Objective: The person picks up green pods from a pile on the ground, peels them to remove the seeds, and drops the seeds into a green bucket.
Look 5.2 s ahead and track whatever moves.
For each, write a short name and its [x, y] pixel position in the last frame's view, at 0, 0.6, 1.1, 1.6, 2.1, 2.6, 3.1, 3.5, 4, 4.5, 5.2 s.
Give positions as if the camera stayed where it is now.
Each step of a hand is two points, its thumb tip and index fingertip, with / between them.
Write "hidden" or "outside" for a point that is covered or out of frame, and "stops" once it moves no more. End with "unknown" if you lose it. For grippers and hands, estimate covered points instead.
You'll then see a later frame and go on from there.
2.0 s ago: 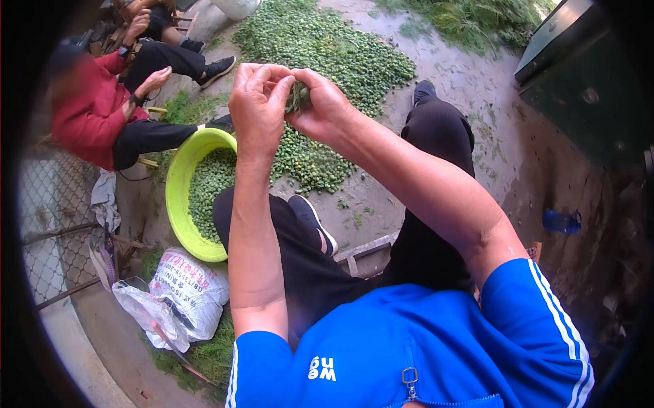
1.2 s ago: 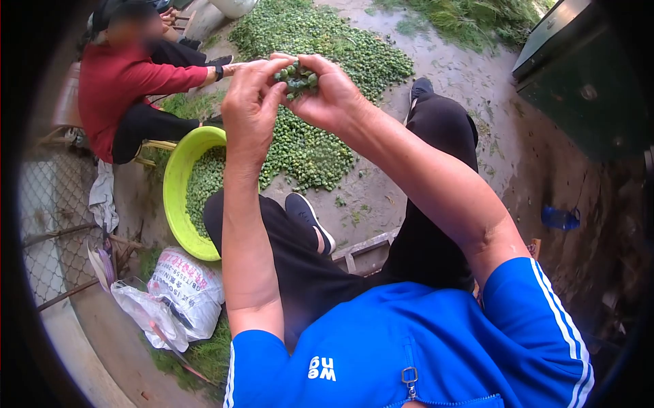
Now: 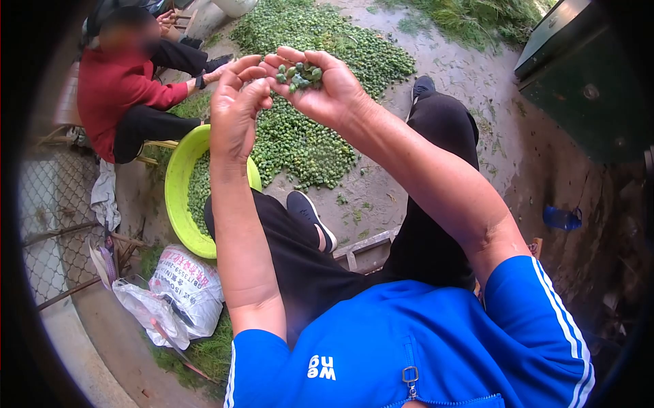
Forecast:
handful of green pods: [299, 76] [301, 85] [307, 78] [310, 80] [308, 81] [306, 80] [308, 80] [296, 85] [295, 93] [294, 103] [284, 99]
left hand: [260, 80]/[256, 60] [281, 90]/[285, 75] [255, 74]/[264, 69] [299, 88]/[296, 74] [277, 84]/[282, 75] [281, 80]/[282, 72] [204, 92]/[216, 82] [165, 159]/[160, 147] [270, 94]/[274, 81] [290, 107]/[288, 94] [291, 104]/[288, 85]
right hand: [302, 53]/[283, 51] [302, 62]/[280, 62] [307, 55]/[285, 53] [304, 58]/[280, 58] [308, 58]/[283, 57] [309, 54]/[279, 54] [312, 50]/[276, 55] [302, 51]/[261, 59] [299, 59]/[261, 72] [294, 69]/[263, 83] [297, 67]/[264, 85]

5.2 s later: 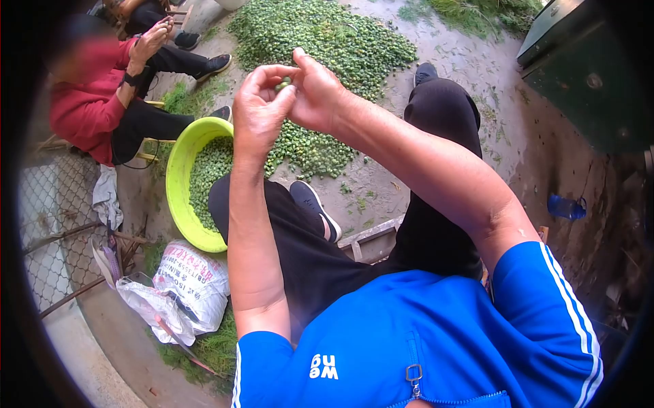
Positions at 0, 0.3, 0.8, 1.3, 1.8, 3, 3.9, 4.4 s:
handful of green pods: [284, 85] [265, 88] [256, 83] [246, 102] [249, 94] [213, 96] [229, 117] hidden
left hand: [292, 89]/[288, 70] [261, 79]/[261, 66] [255, 79]/[244, 69] [236, 81]/[240, 77] [266, 83]/[269, 74] [182, 96]/[198, 64] [208, 105]/[224, 74] [129, 183]/[130, 184]
right hand: [297, 52]/[263, 71] [301, 54]/[259, 72] [272, 68]/[265, 82] [276, 62]/[272, 71] [268, 68]/[268, 87] [315, 35]/[310, 21] [269, 77]/[260, 70] [316, 46]/[304, 43]

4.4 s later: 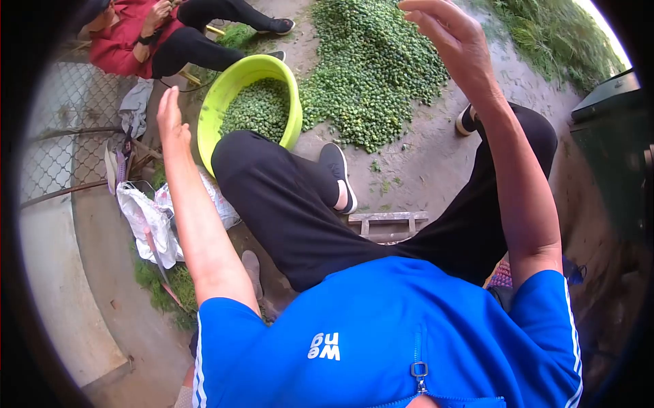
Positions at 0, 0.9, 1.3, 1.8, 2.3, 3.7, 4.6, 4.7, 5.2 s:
handful of green pods: hidden hidden hidden [361, 99] [384, 36] [377, 33] [374, 42] [376, 36] [369, 36]
left hand: [174, 83]/[172, 87] [390, 118]/[390, 108] [385, 126]/[393, 114] [359, 89]/[365, 88] outside [364, 21]/[364, 10] [278, 23]/[273, 9] [242, 38]/[232, 22] [357, 34]/[366, 8]
right hand: [417, 15]/[405, 9] [458, 59]/[452, 59] [460, 86]/[455, 65] [435, 61]/[437, 61] [402, 17]/[378, 9] [390, 10]/[360, 2] [386, 16]/[351, 18] [394, 10]/[351, 7] [388, 11]/[349, 6]

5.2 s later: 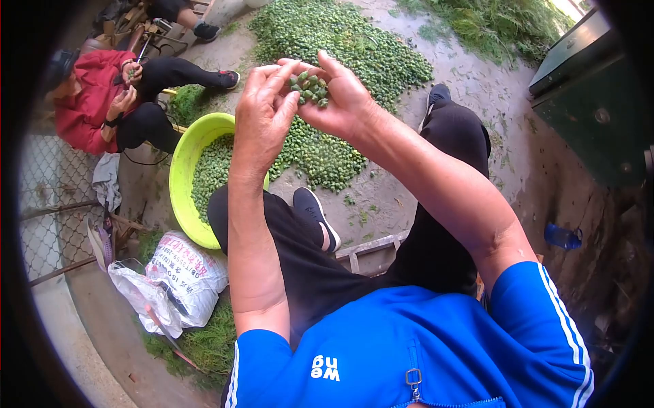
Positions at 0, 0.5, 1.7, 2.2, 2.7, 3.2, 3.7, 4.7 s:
handful of green pods: [310, 89] [313, 96] [323, 87] [312, 92] [312, 97] [316, 98] [312, 105] [317, 82]
left hand: [295, 94]/[298, 64] [312, 108]/[311, 88] [203, 87]/[215, 81] [251, 91]/[249, 67] [298, 95]/[303, 84] [319, 98]/[316, 85] [277, 77]/[276, 74] [292, 88]/[292, 78]
right hand: [324, 55]/[283, 62] [325, 60]/[284, 67] [332, 55]/[290, 55] [323, 53]/[277, 62] [326, 59]/[280, 70] [324, 60]/[281, 70] [294, 70]/[284, 86] [341, 44]/[292, 53]

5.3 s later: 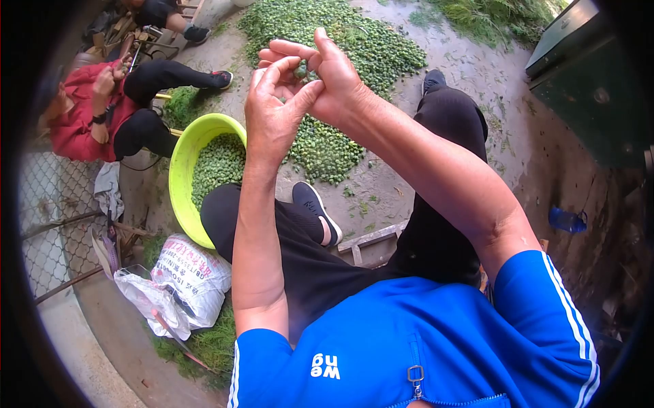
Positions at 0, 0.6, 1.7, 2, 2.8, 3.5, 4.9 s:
handful of green pods: hidden hidden hidden hidden hidden [299, 89] [265, 98]
left hand: [317, 83]/[300, 60] [310, 70]/[302, 58] [162, 168]/[163, 172] [194, 135]/[195, 129] [315, 156]/[327, 163] [269, 85]/[290, 68] [238, 91]/[255, 75]
right hand: [324, 33]/[271, 48] [321, 33]/[275, 46] [341, 24]/[302, 40] [343, 16]/[318, 27] [373, 36]/[352, 49] [361, 42]/[340, 54] [327, 1]/[292, 12]

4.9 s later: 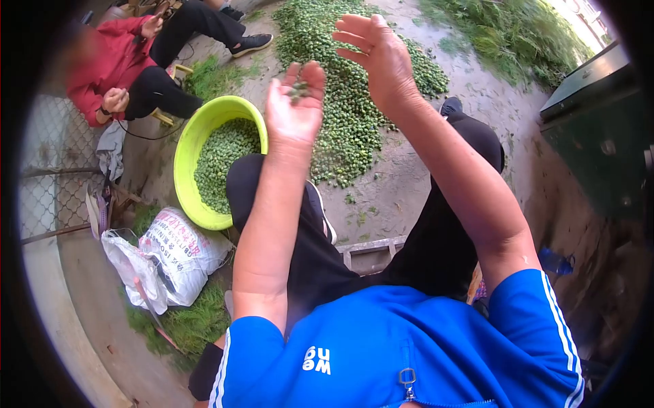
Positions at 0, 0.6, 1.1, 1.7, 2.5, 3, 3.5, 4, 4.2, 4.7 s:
handful of green pods: hidden hidden hidden hidden [326, 76] [331, 70] [335, 55] [338, 60] [339, 59] [322, 51]
left hand: [273, 79]/[293, 67] [263, 106]/[274, 103] [330, 183]/[336, 194] [340, 150]/[347, 158] [309, 55]/[322, 58] [260, 13]/[299, 7] [346, 69]/[338, 32] [347, 69]/[351, 48] [346, 62]/[348, 45] [286, 39]/[299, 24]
right hand: [380, 16]/[344, 17] [382, 42]/[359, 44] [425, 47]/[393, 46] [434, 54]/[403, 55] [372, 55]/[350, 59] [340, 46]/[314, 40] [348, 31]/[314, 25] [349, 38]/[322, 37] [353, 34]/[324, 32] [345, 33]/[320, 30]

